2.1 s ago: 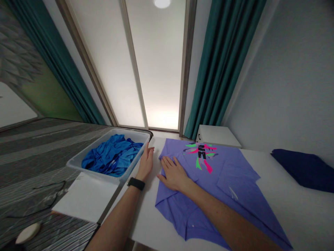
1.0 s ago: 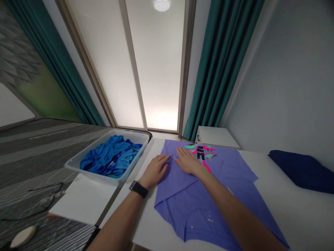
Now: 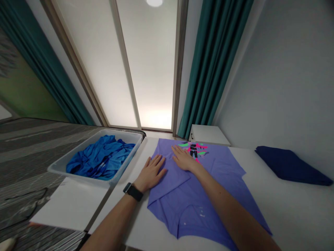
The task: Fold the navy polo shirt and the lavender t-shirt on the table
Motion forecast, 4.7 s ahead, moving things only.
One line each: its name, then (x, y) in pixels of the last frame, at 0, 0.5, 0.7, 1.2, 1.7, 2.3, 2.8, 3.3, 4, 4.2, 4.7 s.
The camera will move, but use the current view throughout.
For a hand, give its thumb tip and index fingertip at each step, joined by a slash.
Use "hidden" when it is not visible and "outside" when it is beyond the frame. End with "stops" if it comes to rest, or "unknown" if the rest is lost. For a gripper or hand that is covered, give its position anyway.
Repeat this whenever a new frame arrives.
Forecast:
lavender t-shirt with colorful print: (198, 178) (197, 178) (197, 179) (195, 179) (196, 185) (199, 188) (199, 189) (200, 188) (196, 185) stops
left hand: (166, 170)/(167, 158) (174, 177)/(177, 165) (176, 184)/(180, 170) unknown
right hand: (174, 157)/(172, 146) (214, 175)/(213, 164) (218, 186)/(219, 172) (218, 188)/(220, 173) (221, 196)/(222, 180) (217, 206)/(215, 186) (209, 206)/(210, 185) (209, 206)/(210, 185) (219, 177)/(221, 165) stops

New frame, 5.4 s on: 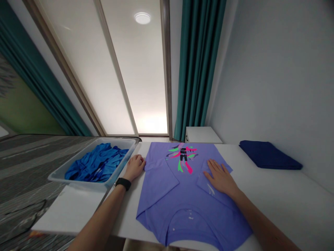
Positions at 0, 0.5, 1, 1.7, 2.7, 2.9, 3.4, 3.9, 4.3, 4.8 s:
lavender t-shirt with colorful print: (185, 182) (186, 182) (186, 181) (186, 183) (187, 186) (187, 189) (187, 190) (186, 185) (186, 183) (186, 182)
left hand: (145, 161)/(143, 162) (141, 162)/(143, 162) (159, 163)/(159, 154) (165, 171)/(164, 161) (163, 168)/(161, 160) (162, 171)/(161, 161) (162, 169)/(161, 162) (162, 154)/(161, 148) (157, 147)/(156, 142) (156, 147)/(155, 142)

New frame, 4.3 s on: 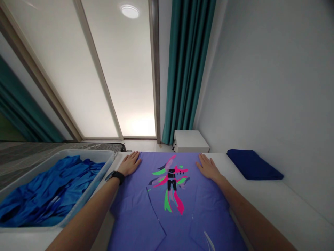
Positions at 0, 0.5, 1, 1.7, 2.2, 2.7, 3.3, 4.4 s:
left hand: (141, 159)/(140, 153) (140, 160)/(139, 153) (140, 160)/(138, 153) (137, 159)/(138, 153) (137, 159)/(136, 154) (134, 152)/(136, 152) (136, 148)/(137, 151) (147, 169)/(148, 171)

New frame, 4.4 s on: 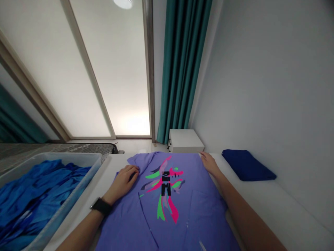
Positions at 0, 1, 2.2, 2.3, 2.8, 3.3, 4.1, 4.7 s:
lavender t-shirt with colorful print: (167, 204) (167, 204) (167, 205) (167, 204) (167, 203) (166, 203) (167, 195) (167, 194)
left hand: (139, 173)/(140, 175) (139, 173)/(140, 175) (131, 157)/(129, 161) (130, 157)/(128, 161) (131, 160)/(130, 160) (130, 160)/(129, 161) (121, 137)/(123, 136) (123, 134)/(121, 133)
right hand: (202, 156)/(199, 152) (201, 163)/(199, 164) (197, 182)/(195, 182) (197, 182)/(195, 182) (203, 164)/(199, 162) (198, 159)/(198, 160) (206, 139)/(205, 139) (202, 134)/(204, 134)

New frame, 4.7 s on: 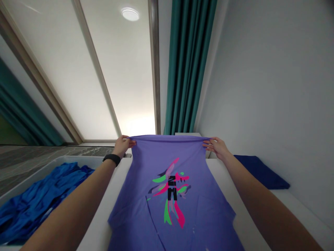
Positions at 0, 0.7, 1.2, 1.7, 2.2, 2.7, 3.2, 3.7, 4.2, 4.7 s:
lavender t-shirt with colorful print: (173, 199) (174, 207) (173, 209) (174, 209) (174, 211) (174, 213) (173, 213) (174, 214) (174, 214) (172, 211)
left hand: (132, 139)/(130, 138) (132, 163)/(129, 168) (129, 163)/(130, 163) (127, 166)/(127, 165) (126, 171)/(128, 168) (126, 176)/(128, 174) (127, 176)/(128, 174) (126, 175)/(127, 174) (126, 175)/(128, 174) (119, 171)/(125, 172)
right hand: (208, 139)/(210, 139) (211, 162)/(209, 166) (210, 165)/(207, 162) (212, 169)/(207, 164) (212, 172)/(208, 168) (213, 175)/(209, 172) (213, 175)/(209, 172) (213, 175)/(209, 172) (189, 179)/(184, 176) (127, 190)/(122, 188)

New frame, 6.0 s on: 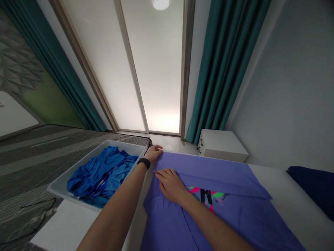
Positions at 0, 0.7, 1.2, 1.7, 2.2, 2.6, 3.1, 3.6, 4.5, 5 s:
lavender t-shirt with colorful print: (208, 208) (208, 208) (208, 208) (208, 211) (207, 213) (207, 214) (209, 217) (208, 216) (207, 214) (205, 211)
left hand: (163, 151)/(163, 149) (161, 152)/(162, 151) (161, 151)/(162, 151) (160, 150)/(162, 151) (162, 152)/(163, 152) (163, 151)/(163, 152) (203, 184)/(201, 183) (205, 186)/(202, 187) (244, 198)/(245, 190) (251, 201)/(252, 192)
right hand: (160, 182)/(153, 175) (166, 175)/(162, 174) (171, 176)/(166, 170) (195, 180)/(190, 169) (228, 190)/(221, 177) (229, 195)/(222, 181) (230, 195)/(223, 181) (230, 194)/(224, 181) (255, 186)/(248, 182) (263, 185)/(257, 179)

